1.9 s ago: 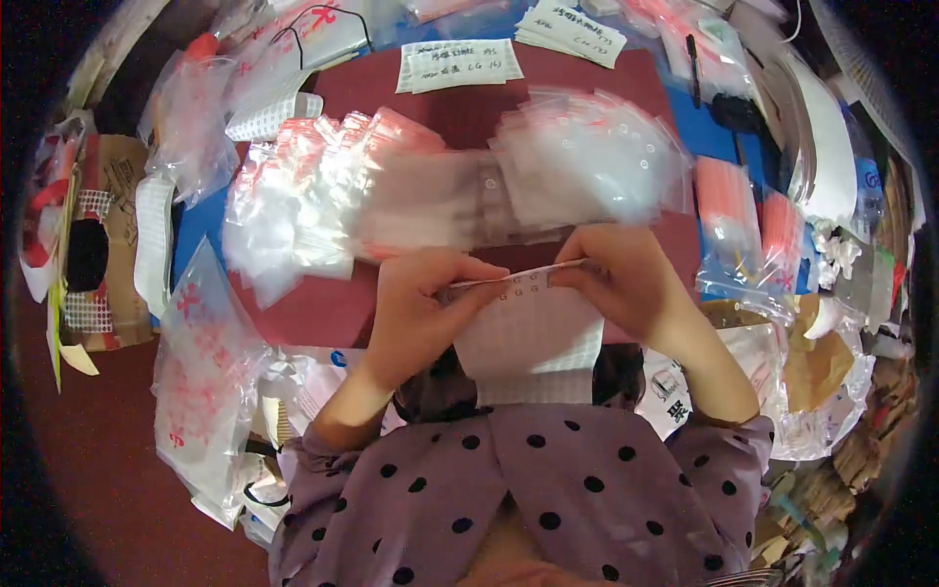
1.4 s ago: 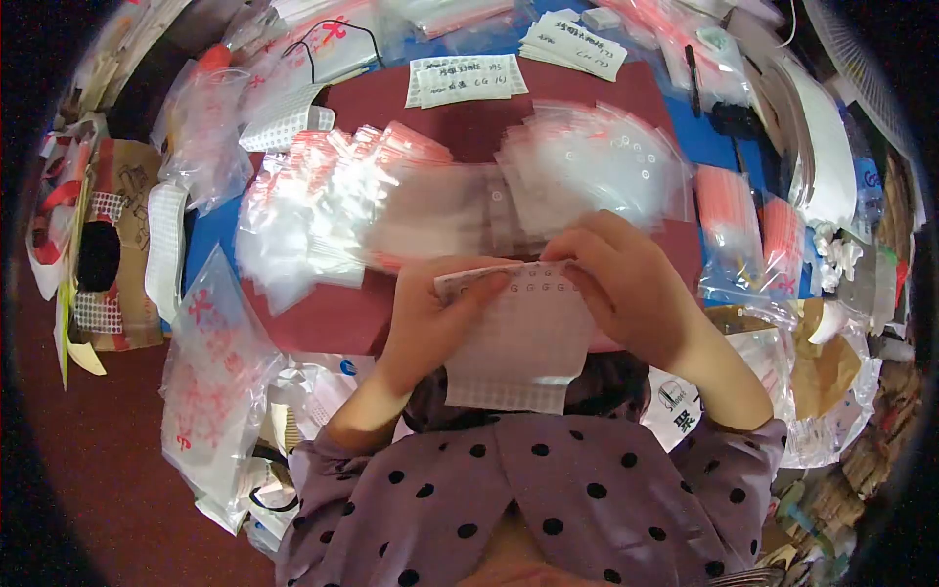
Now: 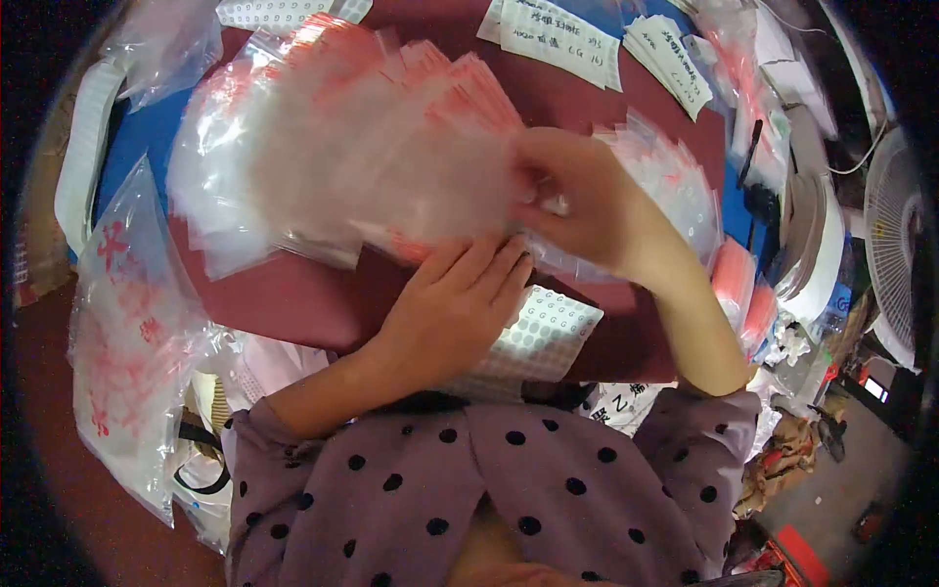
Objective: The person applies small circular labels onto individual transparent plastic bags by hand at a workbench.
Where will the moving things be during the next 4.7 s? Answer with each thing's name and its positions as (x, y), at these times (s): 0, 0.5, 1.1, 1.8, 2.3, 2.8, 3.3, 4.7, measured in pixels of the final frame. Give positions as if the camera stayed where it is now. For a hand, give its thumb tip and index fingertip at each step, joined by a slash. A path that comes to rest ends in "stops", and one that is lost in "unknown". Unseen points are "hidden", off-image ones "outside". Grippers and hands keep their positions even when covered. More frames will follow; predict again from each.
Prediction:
white sheet of round stickers: (528, 340) (528, 346) (529, 347) (465, 345) (524, 341) (532, 340) (533, 342) (551, 344)
small bunch of labeled clear zip bags: (558, 227) (549, 240) (537, 228) (550, 233) (549, 237) (563, 237) (565, 232) (584, 231)
left hand: (501, 301)/(516, 260) (508, 313)/(522, 277) (509, 340)/(518, 313) (450, 294)/(478, 306) (494, 304)/(511, 267) (492, 303)/(504, 262) (493, 313)/(507, 273) (510, 316)/(517, 278)
right hand: (525, 216)/(529, 175) (522, 212)/(531, 173) (548, 263)/(547, 234) (522, 356)/(503, 341) (514, 190)/(510, 158) (544, 207)/(532, 152) (553, 205)/(570, 160) (586, 247)/(616, 188)

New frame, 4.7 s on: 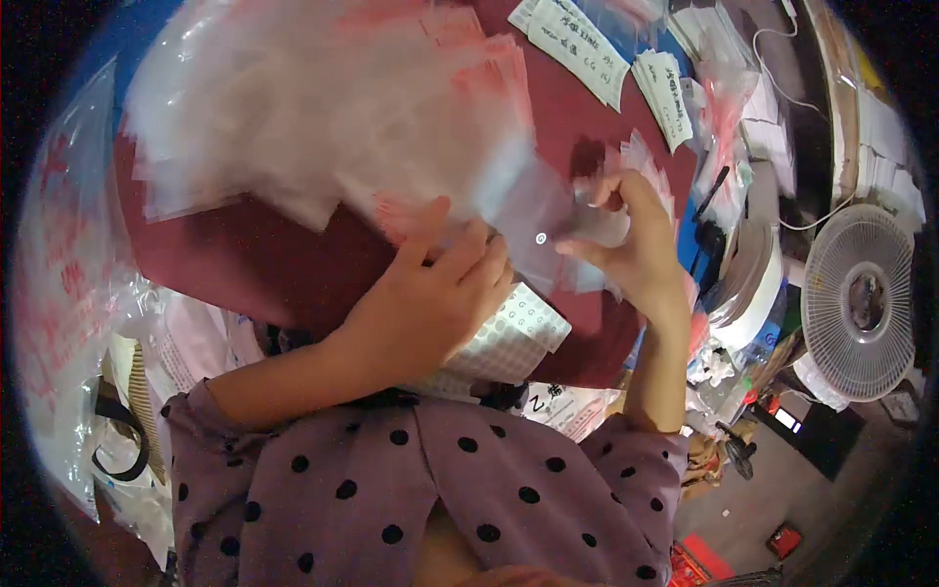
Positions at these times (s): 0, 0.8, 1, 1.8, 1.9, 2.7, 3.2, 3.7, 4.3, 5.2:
white sheet of round stickers: (506, 340) (482, 364) (482, 364) (482, 364) (482, 364) (482, 364) (501, 365) (535, 363) (533, 404) (497, 339)
small bunch of labeled clear zip bags: (565, 235) (546, 229) (543, 230) (541, 224) (541, 228) (559, 250) (694, 314) (640, 252) (640, 252) hidden
left hand: (481, 308)/(493, 270) (479, 338)/(514, 305) (481, 315)/(508, 287) (490, 320)/(518, 300) (488, 321)/(517, 299) (491, 320)/(531, 306) (514, 321)/(552, 308) (546, 322)/(545, 290) (558, 349)/(557, 337) (469, 307)/(484, 278)
right hand: (562, 250)/(606, 201) (534, 284)/(549, 249) (537, 290)/(551, 255) (553, 303)/(557, 293) (554, 303)/(557, 295) (547, 307)/(557, 303) (709, 350)/(723, 342) (647, 331)/(677, 305) (584, 358)/(604, 350) (516, 210)/(539, 195)

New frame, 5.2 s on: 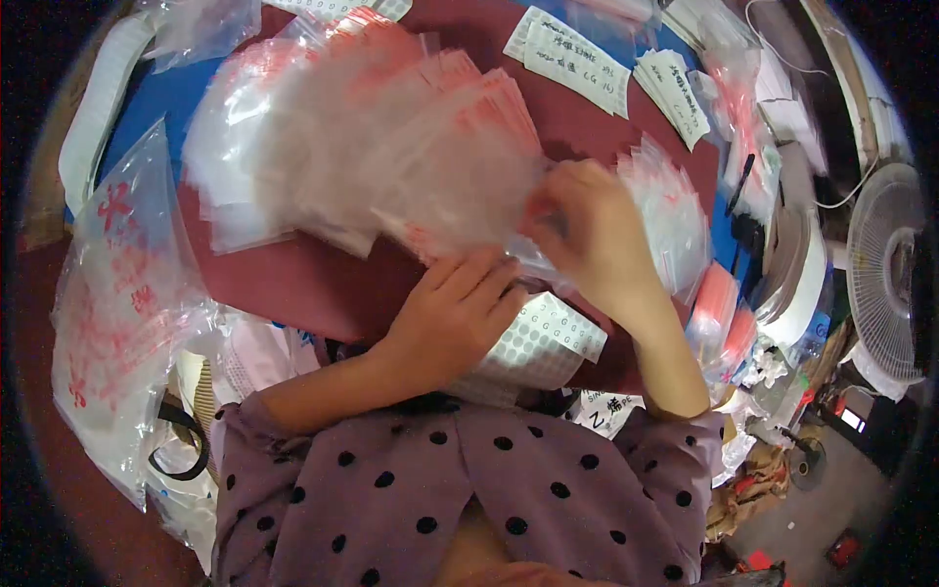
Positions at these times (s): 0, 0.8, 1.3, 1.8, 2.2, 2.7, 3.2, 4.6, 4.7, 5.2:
white sheet of round stickers: (531, 346) (512, 355) (519, 360) (525, 346) (527, 362) (492, 361) (530, 401) (515, 367) stops
clear zip bag with round label: hidden (548, 219) (570, 224) (575, 232) stops
left hand: (499, 317)/(510, 289) (517, 317)/(524, 297) (534, 322)/(534, 304) (511, 305)/(514, 278) (494, 327)/(494, 317) (523, 329)/(518, 307) (523, 412)/(547, 400) (569, 348)/(575, 330) (559, 340)/(564, 321) (539, 342)/(548, 322)
right hand: (531, 225)/(548, 209) (570, 263)/(569, 236) (594, 254)/(592, 243) (582, 270)/(574, 241) (598, 268)/(596, 240) (583, 376)/(597, 333) (612, 424)/(601, 415) (626, 358)/(628, 343) (621, 355)/(622, 336) (600, 356)/(600, 335)

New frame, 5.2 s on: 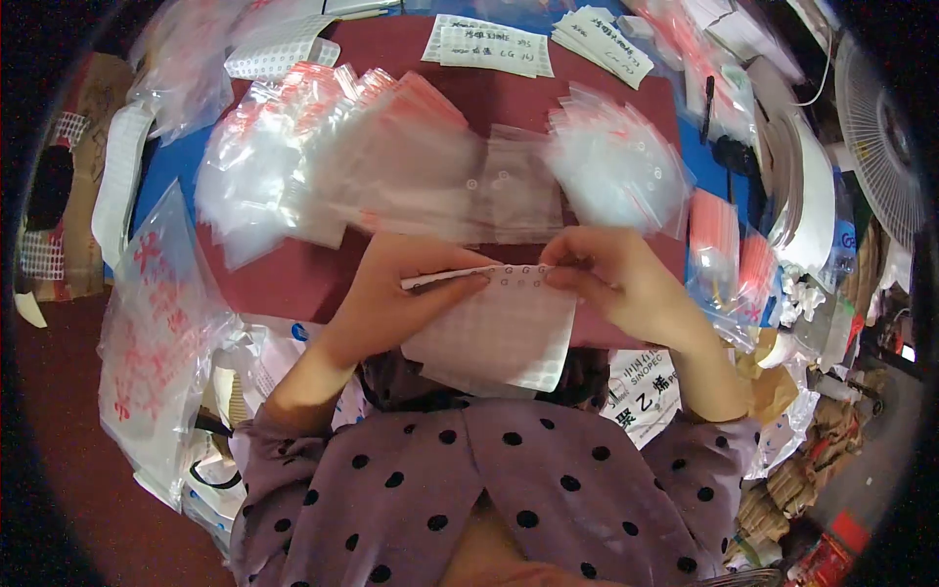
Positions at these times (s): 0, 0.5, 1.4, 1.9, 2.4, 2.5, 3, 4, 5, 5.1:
white sheet of round stickers: (496, 326) (486, 335) (411, 298) (470, 308) (482, 314) (480, 314) (474, 309) (441, 313) (459, 307) (458, 308)
left hand: (477, 280)/(485, 261) (484, 284)/(494, 266) (398, 263)/(412, 271) (460, 272)/(464, 233) (468, 283)/(478, 244) (466, 283)/(475, 244) (463, 279)/(467, 240) (436, 270)/(457, 288) (446, 276)/(458, 240) (448, 278)/(459, 241)
right hand: (557, 290)/(550, 267) (549, 280)/(541, 262) (496, 319)/(474, 307) (486, 171)/(483, 137) (469, 183)/(459, 145) (484, 168)/(474, 129) (485, 181)/(486, 150) (487, 272)/(471, 252) (446, 185)/(441, 154) (456, 181)/(453, 149)

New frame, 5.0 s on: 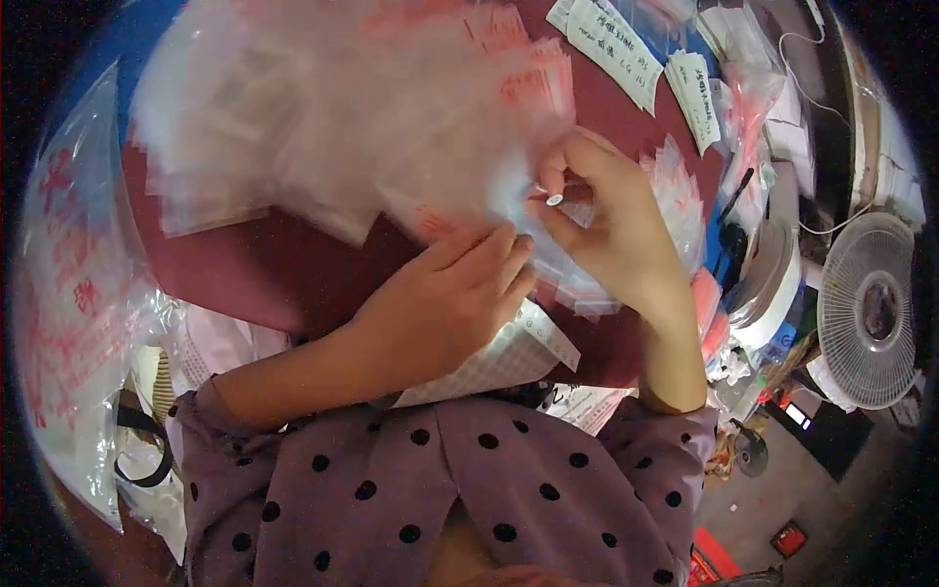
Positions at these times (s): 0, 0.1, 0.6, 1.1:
white sheet of round stickers: (506, 357) (507, 359) (506, 356) (534, 384)
left hand: (493, 313)/(519, 274) (496, 317)/(523, 278) (494, 309)/(518, 273) (522, 357)/(507, 349)
right hand: (541, 212)/(565, 182) (549, 208)/(575, 178) (553, 205)/(585, 171) (546, 351)/(549, 327)

